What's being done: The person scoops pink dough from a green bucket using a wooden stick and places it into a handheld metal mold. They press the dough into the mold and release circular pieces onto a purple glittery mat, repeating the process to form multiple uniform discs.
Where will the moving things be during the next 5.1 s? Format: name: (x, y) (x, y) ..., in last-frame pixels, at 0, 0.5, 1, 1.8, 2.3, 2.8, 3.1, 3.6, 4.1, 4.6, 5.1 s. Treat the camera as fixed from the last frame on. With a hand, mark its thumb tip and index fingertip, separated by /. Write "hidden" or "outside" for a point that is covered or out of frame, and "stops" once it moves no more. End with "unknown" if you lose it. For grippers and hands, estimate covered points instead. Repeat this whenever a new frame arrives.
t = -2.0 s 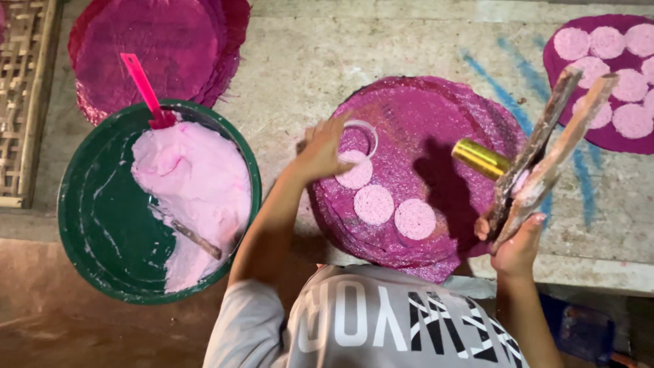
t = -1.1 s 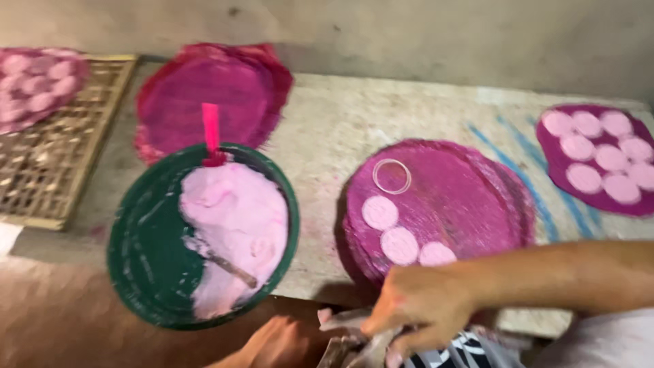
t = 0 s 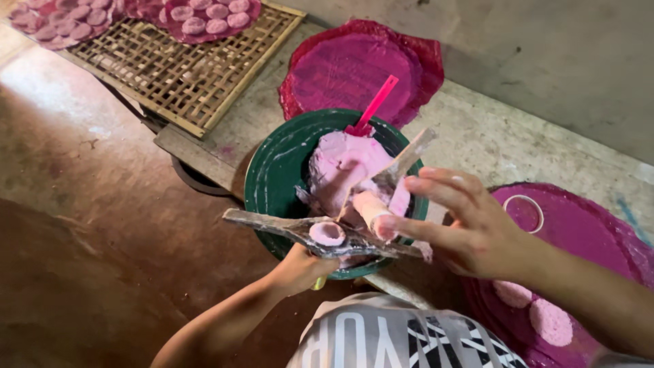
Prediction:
wooden dough press with brass tube: (342, 227) (237, 192) (246, 192) (253, 186) (304, 202) (299, 213) (289, 211) (318, 225) (307, 219) (302, 217) (274, 182)
wooden stick: hidden (321, 214) (327, 192) (366, 235) (369, 185) (357, 209) (373, 222) (366, 229) (359, 223) (356, 219) (314, 207)
left hand: (335, 262)/(343, 245) (262, 212)/(253, 204) (267, 199)/(244, 180) (272, 193)/(253, 176) (317, 214)/(301, 179) (314, 223)/(303, 188) (300, 210)/(288, 184) (332, 238)/(330, 207) (328, 232)/(320, 194) (318, 232)/(309, 188) (286, 188)/(264, 170)
right hand: (426, 235)/(395, 223) (338, 235)/(339, 223) (342, 194)/(349, 195) (384, 250)/(347, 233) (360, 202)/(344, 189) (372, 226)/(367, 218) (399, 238)/(383, 224) (365, 240)/(361, 230) (361, 232)/(353, 216) (354, 235)/(348, 218) (342, 237)/(324, 204)

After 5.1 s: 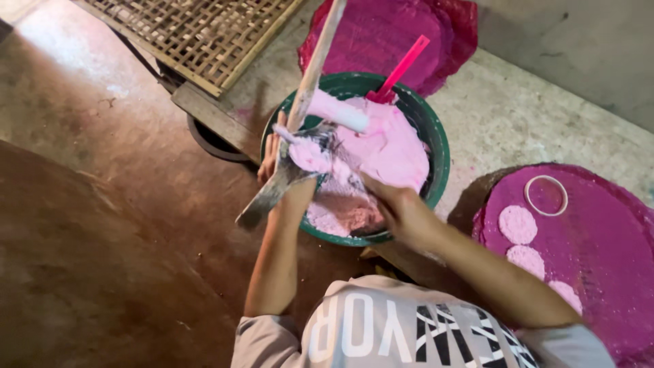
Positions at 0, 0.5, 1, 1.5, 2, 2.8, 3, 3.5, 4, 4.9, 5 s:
wooden dough press with brass tube: (305, 143) (302, 141) (361, 150) (500, 281) (586, 270) outside outside (645, 260) (641, 220) (593, 203) (599, 201)
wooden stick: (342, 172) (345, 170) (384, 171) stops
white plastic ring mold: (546, 195) (546, 195) (546, 195) (546, 195) (546, 195) (546, 195) (546, 195) (540, 219) (544, 210) stops
purple glittery mat: (572, 261) (572, 261) (572, 261) (572, 261) (572, 261) (584, 253) (605, 244) (608, 238) stops
left hand: (316, 150)/(294, 130) (318, 153)/(276, 114) (363, 186)/(368, 159) (480, 262)/(477, 252) (568, 301)/(586, 272) (505, 233)/(498, 210) (516, 236)/(512, 192) (549, 224)/(558, 201) (582, 148)/(617, 130) (535, 138)/(551, 134) (542, 133)/(559, 130)
right hand: (373, 203)/(357, 168) (384, 200)/(367, 174) (438, 157)/(444, 103) (591, 324)/(611, 303) outside/(618, 287) outside outside/(653, 308) outside/(615, 287) outside/(631, 284) (638, 225)/(609, 264) (646, 225)/(610, 251)

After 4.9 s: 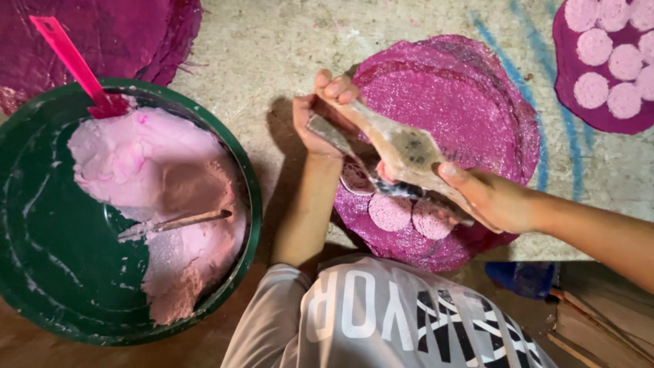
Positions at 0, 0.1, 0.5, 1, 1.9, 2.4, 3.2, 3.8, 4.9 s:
wooden dough press with brass tube: (396, 158) (401, 152) (385, 150) (395, 146) (509, 191) (518, 183) (380, 109) (383, 98) (373, 101)
white plastic ring mold: (359, 175) (359, 175) (359, 175) (359, 175) (368, 182) (373, 132) stops
left hand: (307, 99)/(320, 87) (312, 88)/(326, 78) (286, 74)/(304, 73) (306, 67)/(325, 65) (366, 208)/(366, 144) (376, 155)/(369, 93) (270, 50)/(295, 58) (290, 33)/(306, 44) (281, 48)/(314, 41)
right hand: (442, 167)/(436, 208) (450, 163)/(434, 190) (427, 165)/(411, 188) (442, 155)/(436, 191) (545, 255)/(481, 198) (559, 245)/(483, 205) (418, 107)/(426, 146) (418, 105)/(426, 124) (419, 116)/(417, 132)

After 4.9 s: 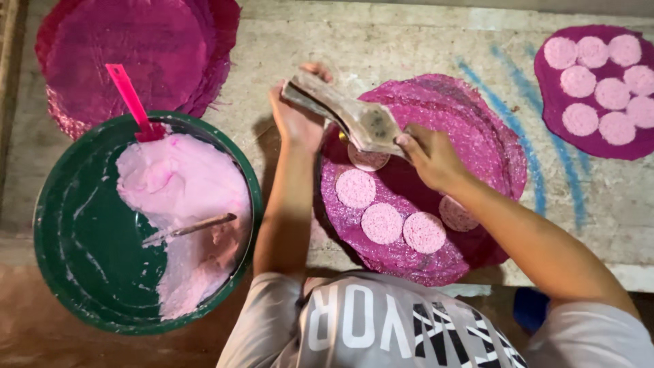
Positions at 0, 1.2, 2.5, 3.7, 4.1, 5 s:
wooden dough press with brass tube: (363, 125) (544, 218) (132, 331) (89, 328) (52, 326) (36, 303)
wooden stick: (191, 228) (191, 228) (191, 228) (113, 363) (86, 334) (101, 318)
left hand: (286, 86)/(312, 79) (490, 234)/(495, 168) outside/(173, 338) (106, 332)/(60, 309) (76, 322)/(60, 317) (82, 307)/(64, 300)
right hand: (403, 135)/(406, 152) (557, 276)/(546, 274) (167, 274)/(121, 262) (168, 353)/(114, 349) (184, 328)/(115, 326) (141, 305)/(165, 323)

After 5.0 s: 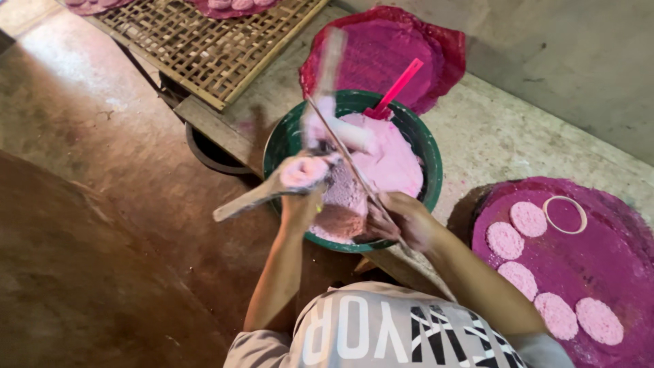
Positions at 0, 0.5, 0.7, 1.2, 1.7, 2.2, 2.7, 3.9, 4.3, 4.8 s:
wooden dough press with brass tube: (307, 158) (276, 155) (296, 161) (306, 161) (299, 145) (301, 157) (325, 186) (371, 245) (457, 245) outside
wooden stick: (363, 184) (369, 197) (368, 170) (360, 187) (364, 188) (381, 195) (397, 199) (350, 189) stops
left hand: (323, 179)/(319, 167) (298, 167)/(290, 164) (310, 172)/(294, 153) (313, 174)/(300, 147) (312, 169)/(307, 152) (320, 172)/(307, 155) (336, 188)/(332, 165) (374, 259)/(377, 240) (443, 260)/(457, 238) (533, 184)/(532, 184)
right hand: (384, 194)/(380, 218) (398, 218)/(390, 239) (403, 201)/(389, 178) (381, 206)/(366, 185) (382, 206)/(374, 182) (408, 209)/(387, 188) (386, 205)/(368, 182) (406, 262)/(410, 236) (522, 280)/(475, 239) outside

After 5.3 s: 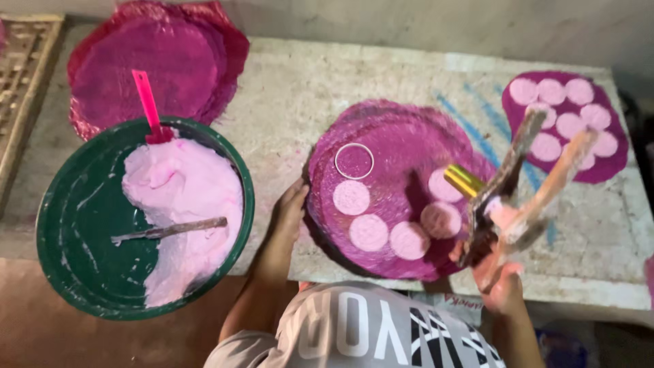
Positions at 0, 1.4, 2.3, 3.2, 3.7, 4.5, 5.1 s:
wooden dough press with brass tube: (501, 210) (347, 159) (364, 161) (396, 158) (539, 233) (427, 238) (314, 361)
white plastic ring mold: (354, 160) (354, 160) (354, 160) (348, 185) (386, 180) (411, 204) (411, 204)
purple glittery mat: (396, 192) (399, 177) stops
left hand: (305, 192)/(305, 182) (269, 120)/(287, 124) (295, 116)/(308, 124) (343, 197)/(343, 152) (380, 204)/(385, 151) (423, 248)/(429, 207) (283, 347)/(297, 333)
right hand: (524, 274)/(468, 233) (378, 164)/(394, 199) (391, 163)/(408, 193) (435, 195)/(409, 205) (554, 276)/(501, 251) (468, 293)/(464, 252) outside/(370, 360)

